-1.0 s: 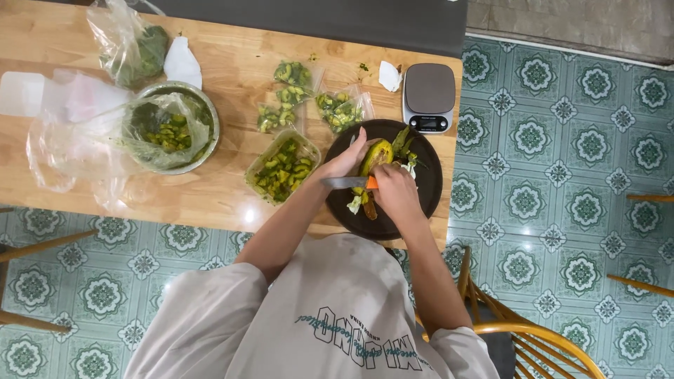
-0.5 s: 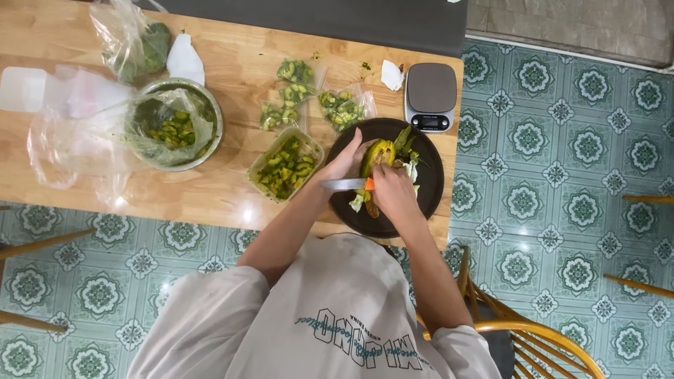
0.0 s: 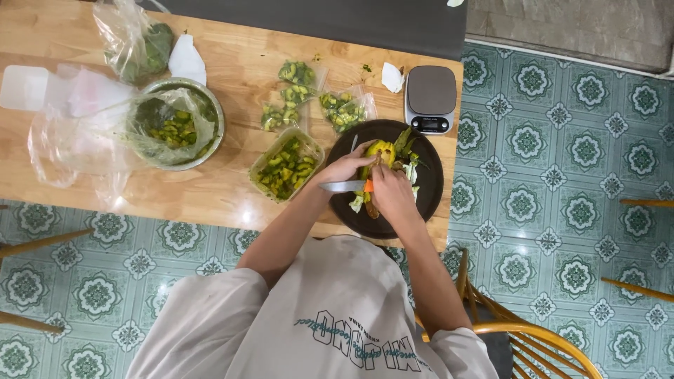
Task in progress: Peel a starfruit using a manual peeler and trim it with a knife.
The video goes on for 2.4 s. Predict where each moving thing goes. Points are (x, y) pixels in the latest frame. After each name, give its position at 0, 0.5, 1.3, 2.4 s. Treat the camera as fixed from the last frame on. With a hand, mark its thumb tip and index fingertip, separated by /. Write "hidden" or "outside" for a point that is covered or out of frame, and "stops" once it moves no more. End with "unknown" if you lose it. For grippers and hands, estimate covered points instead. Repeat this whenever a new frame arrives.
knife with orange handle: (355, 186) (357, 186) (360, 187) (395, 186)
yellow-green fruit piece: (374, 154) (374, 153) (375, 156) (359, 166)
left hand: (376, 156)/(382, 142) (372, 148)/(380, 139) (375, 154)/(380, 142) (355, 154)/(361, 141)
right hand: (380, 188)/(378, 175) (381, 186)/(379, 176) (383, 187)/(379, 175) (388, 184)/(393, 178)

